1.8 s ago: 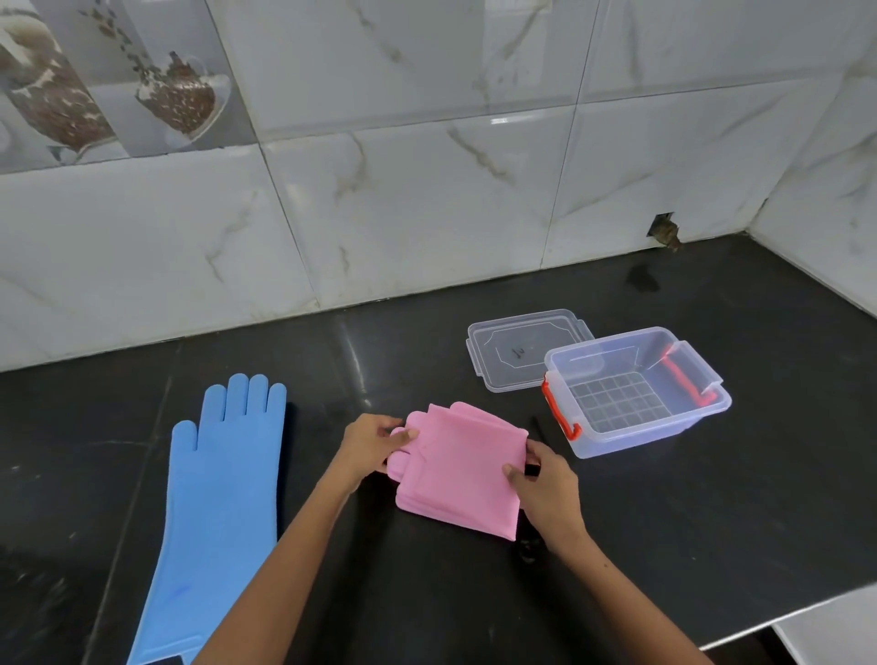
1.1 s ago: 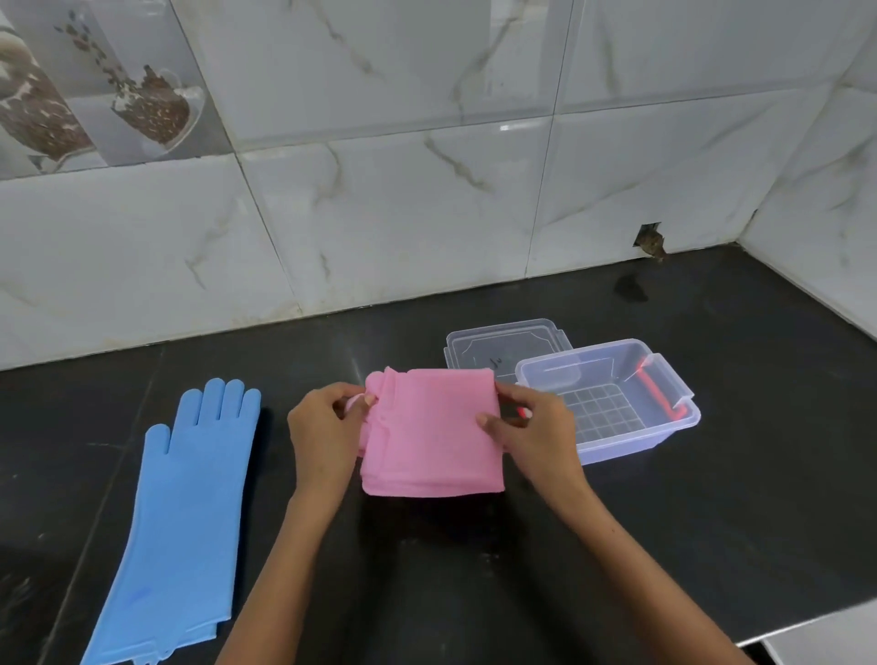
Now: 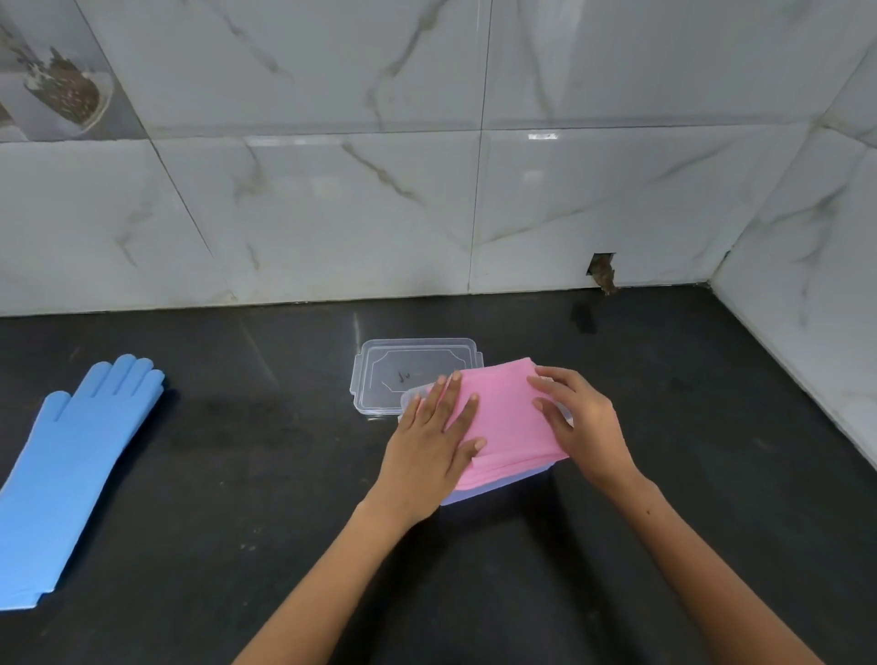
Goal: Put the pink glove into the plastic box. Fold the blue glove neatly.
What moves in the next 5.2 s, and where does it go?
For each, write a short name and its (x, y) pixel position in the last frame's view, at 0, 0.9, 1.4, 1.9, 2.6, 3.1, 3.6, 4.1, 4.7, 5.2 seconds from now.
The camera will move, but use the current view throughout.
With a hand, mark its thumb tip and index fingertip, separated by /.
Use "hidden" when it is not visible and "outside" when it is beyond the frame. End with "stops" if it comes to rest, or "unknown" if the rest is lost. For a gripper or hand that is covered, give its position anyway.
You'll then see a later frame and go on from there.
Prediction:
folded pink rubber glove: (502, 422) (493, 426) (475, 433) (479, 435) (482, 447) (491, 445) (506, 441) stops
blue rubber glove: (66, 473) (66, 473) (66, 473) (66, 473) (66, 473) (66, 473) (66, 473) (66, 473) (84, 484) (87, 485)
left hand: (478, 437)/(476, 386) (475, 462)/(479, 399) (467, 440)/(481, 402) (459, 438)/(469, 410) (464, 469)/(477, 419) (461, 455)/(486, 436) (483, 452)/(500, 425) (305, 465)/(317, 441) (69, 458)/(79, 439) (54, 451)/(62, 432)
right hand: (542, 407)/(534, 382) (538, 416)/(521, 392) (505, 444)/(481, 413) (502, 439)/(489, 430) (494, 469)/(489, 421) (536, 448)/(533, 456) (548, 446)/(529, 449) (334, 464)/(331, 458) (131, 452)/(151, 447) (118, 435)/(121, 434)

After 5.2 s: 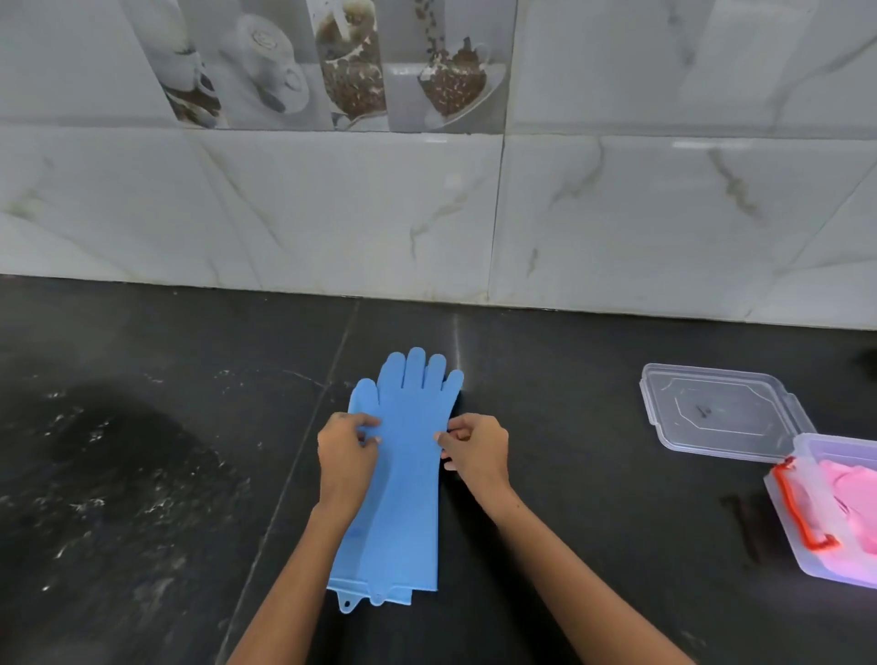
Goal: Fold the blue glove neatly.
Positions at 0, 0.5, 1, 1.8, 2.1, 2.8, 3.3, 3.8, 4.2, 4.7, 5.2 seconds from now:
blue rubber glove: (400, 477) (536, 511) (560, 533) (637, 533) (621, 527) (562, 514) (579, 585) (579, 585) (579, 585) (555, 532) (478, 520)
blue rubber glove: (384, 598) (384, 598) (384, 598) (434, 494) (434, 497) (422, 505) (424, 510) (521, 484) (656, 540) (651, 545) (591, 529)
left hand: (373, 438)/(377, 419) (501, 469)/(490, 443) (527, 445)/(514, 422) (493, 472)/(480, 427) (483, 468)/(474, 427) (456, 470)/(437, 434) (377, 450)/(393, 431) (456, 400)/(451, 379) (574, 457)/(572, 441) (500, 467)/(512, 460) (427, 466)/(442, 455)
right hand: (440, 434)/(441, 433) (567, 467)/(570, 453) (518, 471)/(515, 464) (543, 514)/(568, 461) (533, 508)/(552, 458) (479, 493)/(484, 452) (460, 520)/(473, 540) (564, 453)/(556, 444) (723, 531)/(713, 517) (577, 495)/(595, 478) (495, 471)/(519, 484)

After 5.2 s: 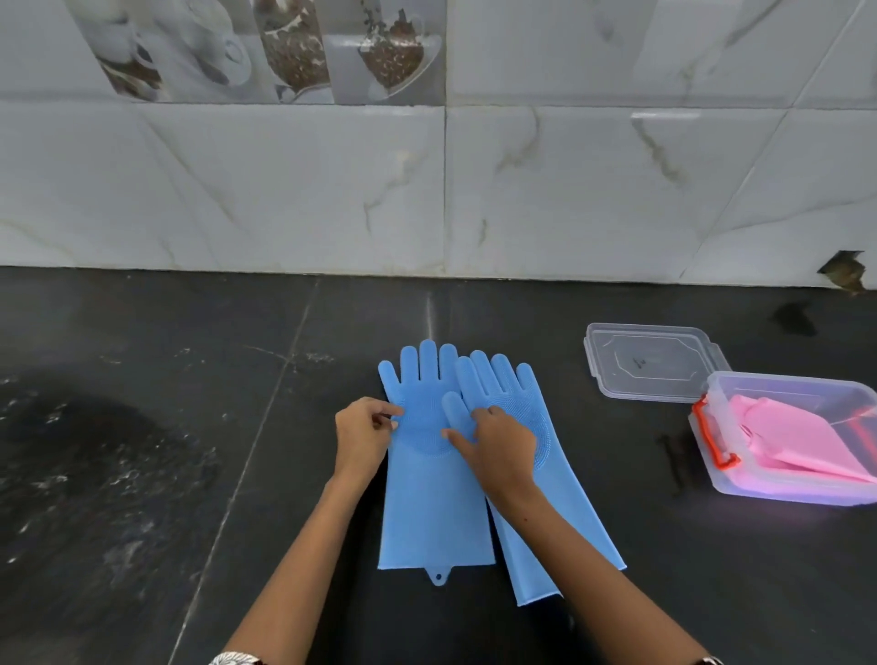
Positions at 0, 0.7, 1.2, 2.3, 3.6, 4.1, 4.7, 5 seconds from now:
blue rubber glove: (432, 463) (413, 456) (422, 456) (406, 464) (406, 464) (406, 464) (406, 464) (372, 491)
blue rubber glove: (534, 466) (509, 456) (543, 461) (540, 464) (538, 468) (536, 472) (428, 456) (424, 466)
left hand: (387, 425)/(400, 413) (457, 430)/(448, 393) (463, 435)/(451, 395) (463, 461)/(455, 418) (593, 423)/(581, 431) (556, 414)/(555, 415) (382, 418)/(382, 419) (393, 416)/(385, 420)
right hand: (449, 423)/(471, 434) (541, 420)/(560, 419) (575, 426)/(586, 423) (497, 460)/(511, 417) (586, 506)/(590, 496) (577, 496)/(571, 486) (375, 493)/(385, 474) (451, 448)/(458, 442)

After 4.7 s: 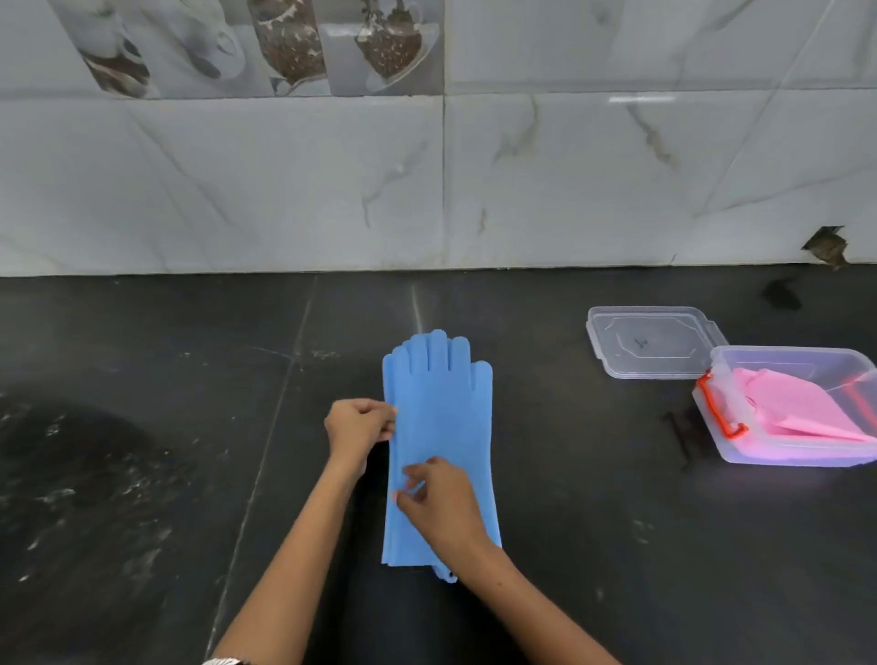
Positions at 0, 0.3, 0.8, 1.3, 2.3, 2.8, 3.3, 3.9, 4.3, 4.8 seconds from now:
blue rubber glove: (389, 473) (390, 484) (391, 475) (389, 479) hidden hidden hidden (429, 389) stops
blue rubber glove: (443, 446) (440, 455) (441, 454) (437, 450) (434, 454) (433, 452) (434, 451) (428, 389) stops
left hand: (395, 411)/(396, 411) (406, 408)/(398, 412) (400, 385)/(392, 394) (400, 400)/(389, 401) (397, 470)/(402, 454) (381, 465)/(399, 451) (377, 473)/(394, 458) (382, 423)/(385, 438) (380, 418)/(385, 404) (406, 378)/(411, 349)
right hand: (396, 484)/(403, 465) (468, 435)/(473, 429) (479, 368)/(482, 365) (477, 418)/(485, 412) (495, 471)/(468, 451) (482, 470)/(467, 452) (482, 467)/(471, 456) (478, 405)/(483, 395) (412, 407)/(418, 369) (410, 426)/(420, 381)

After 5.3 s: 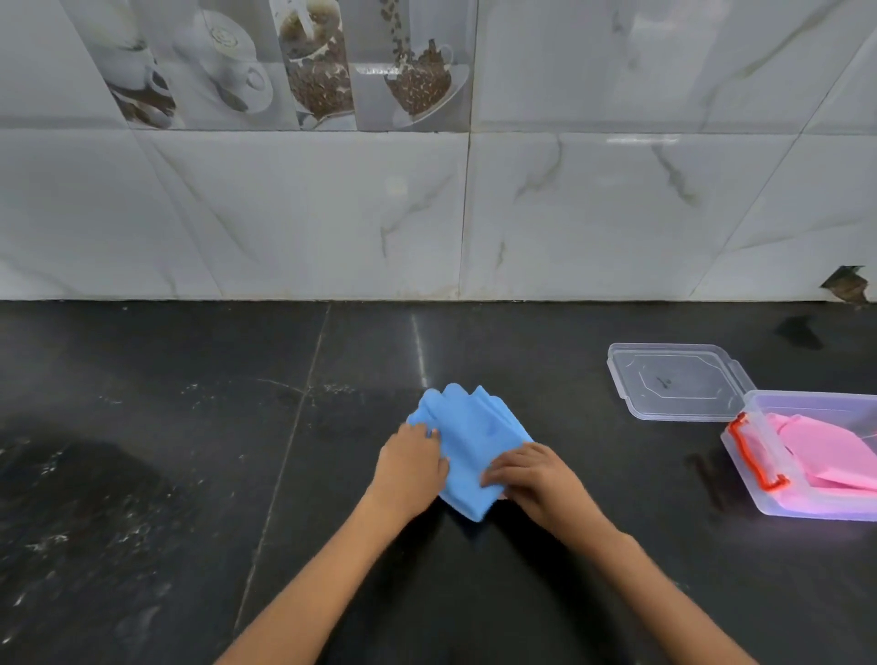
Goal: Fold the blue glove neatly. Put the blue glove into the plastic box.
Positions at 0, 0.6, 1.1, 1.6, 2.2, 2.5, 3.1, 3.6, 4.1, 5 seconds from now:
blue rubber glove: (469, 450) (513, 540) (522, 540) (522, 540) (532, 538) (530, 539) (533, 538) (638, 517) outside hidden
blue rubber glove: (469, 450) (517, 484) (526, 485) (526, 485) (531, 483) (530, 483) (531, 480) (636, 454) outside (843, 450)
left hand: (445, 447)/(435, 433) (505, 457)/(483, 487) (510, 481)/(504, 453) (494, 475)/(472, 427) (481, 503)/(464, 460) (473, 494)/(461, 455) (475, 490)/(458, 448) (572, 462)/(550, 410) (835, 434)/(799, 386) (840, 476)/(809, 419)
right hand: (506, 490)/(485, 484) (517, 470)/(519, 432) (528, 481)/(527, 441) (586, 473)/(584, 447) (581, 485)/(576, 449) (578, 484)/(573, 449) (585, 479)/(578, 441) (691, 453)/(687, 412) outside (864, 476)/(834, 426)

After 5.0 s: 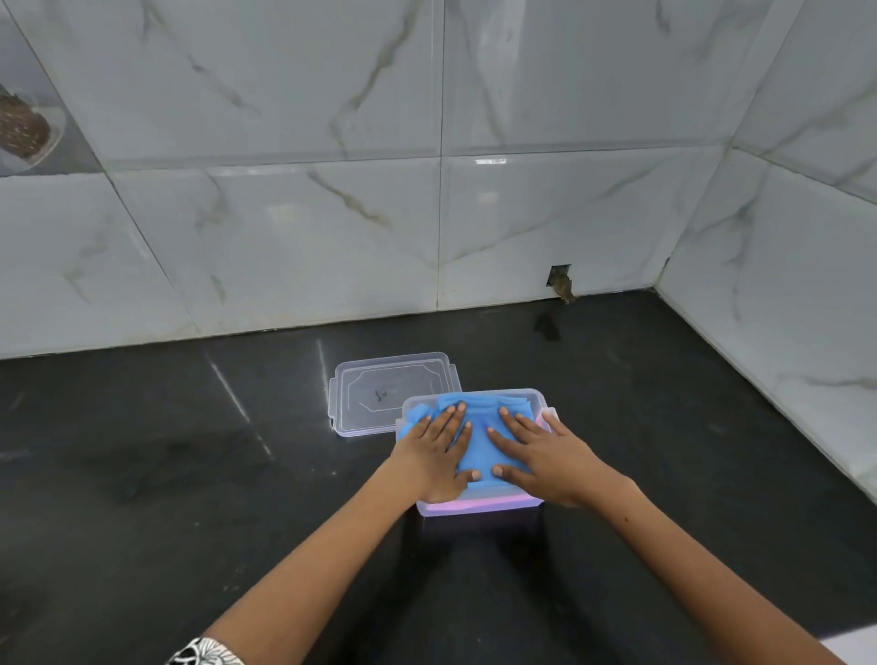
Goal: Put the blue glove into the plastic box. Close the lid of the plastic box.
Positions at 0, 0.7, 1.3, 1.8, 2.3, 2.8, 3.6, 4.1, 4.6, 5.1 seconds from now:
blue rubber glove: (480, 441) (479, 442) (456, 468) (442, 477) stops
clear plastic box with red latches: (477, 452) (477, 452) (477, 452) (445, 478) stops
clear plastic lid: (392, 391) (392, 391) (392, 391) (392, 391) (396, 392) (400, 391) (435, 382) (438, 449) stops
left hand: (475, 467)/(468, 415) (469, 477)/(474, 425) (449, 503)/(452, 448) (429, 493)/(437, 458) (341, 403)/(351, 400) (339, 400)/(353, 403) (311, 395)/(321, 372) (371, 473)/(371, 457) (371, 480)/(353, 469) (365, 475)/(368, 426)
right hand: (492, 464)/(487, 419) (495, 474)/(478, 433) (474, 499)/(455, 455) (464, 483)/(450, 456) (473, 388)/(473, 398) (475, 397)/(465, 388) (533, 363)/(540, 362) (513, 448)/(525, 464) (513, 452)/(515, 448) (509, 451)/(505, 410)

